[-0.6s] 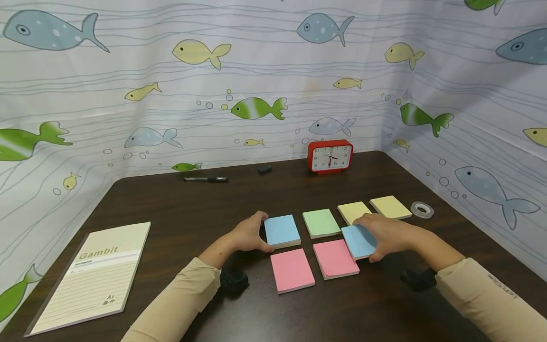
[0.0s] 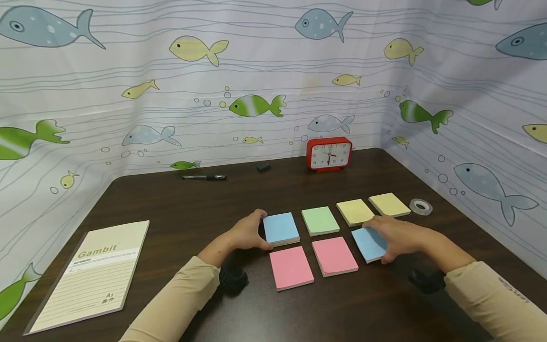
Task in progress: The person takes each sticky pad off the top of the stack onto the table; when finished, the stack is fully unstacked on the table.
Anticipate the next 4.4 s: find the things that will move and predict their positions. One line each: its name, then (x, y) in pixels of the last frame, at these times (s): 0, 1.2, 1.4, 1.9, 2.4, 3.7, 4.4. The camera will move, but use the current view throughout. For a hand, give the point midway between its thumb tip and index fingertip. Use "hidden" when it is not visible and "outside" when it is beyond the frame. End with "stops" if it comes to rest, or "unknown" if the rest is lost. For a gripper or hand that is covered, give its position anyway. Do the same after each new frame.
blue sticky note pad: (280, 227) (280, 227) (280, 227) (280, 227) (280, 227) (282, 226) (292, 225)
right hand: (369, 246) (345, 232) (338, 229) (318, 229) (288, 227) (273, 230) (285, 228)

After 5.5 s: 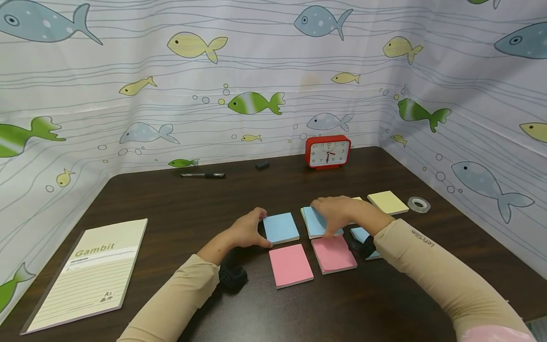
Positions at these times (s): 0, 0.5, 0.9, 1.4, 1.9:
blue sticky note pad: (319, 221) (337, 220) (349, 221) (366, 222) (387, 224)
right hand: (312, 223) (330, 224) (344, 223) (360, 224) (381, 227)

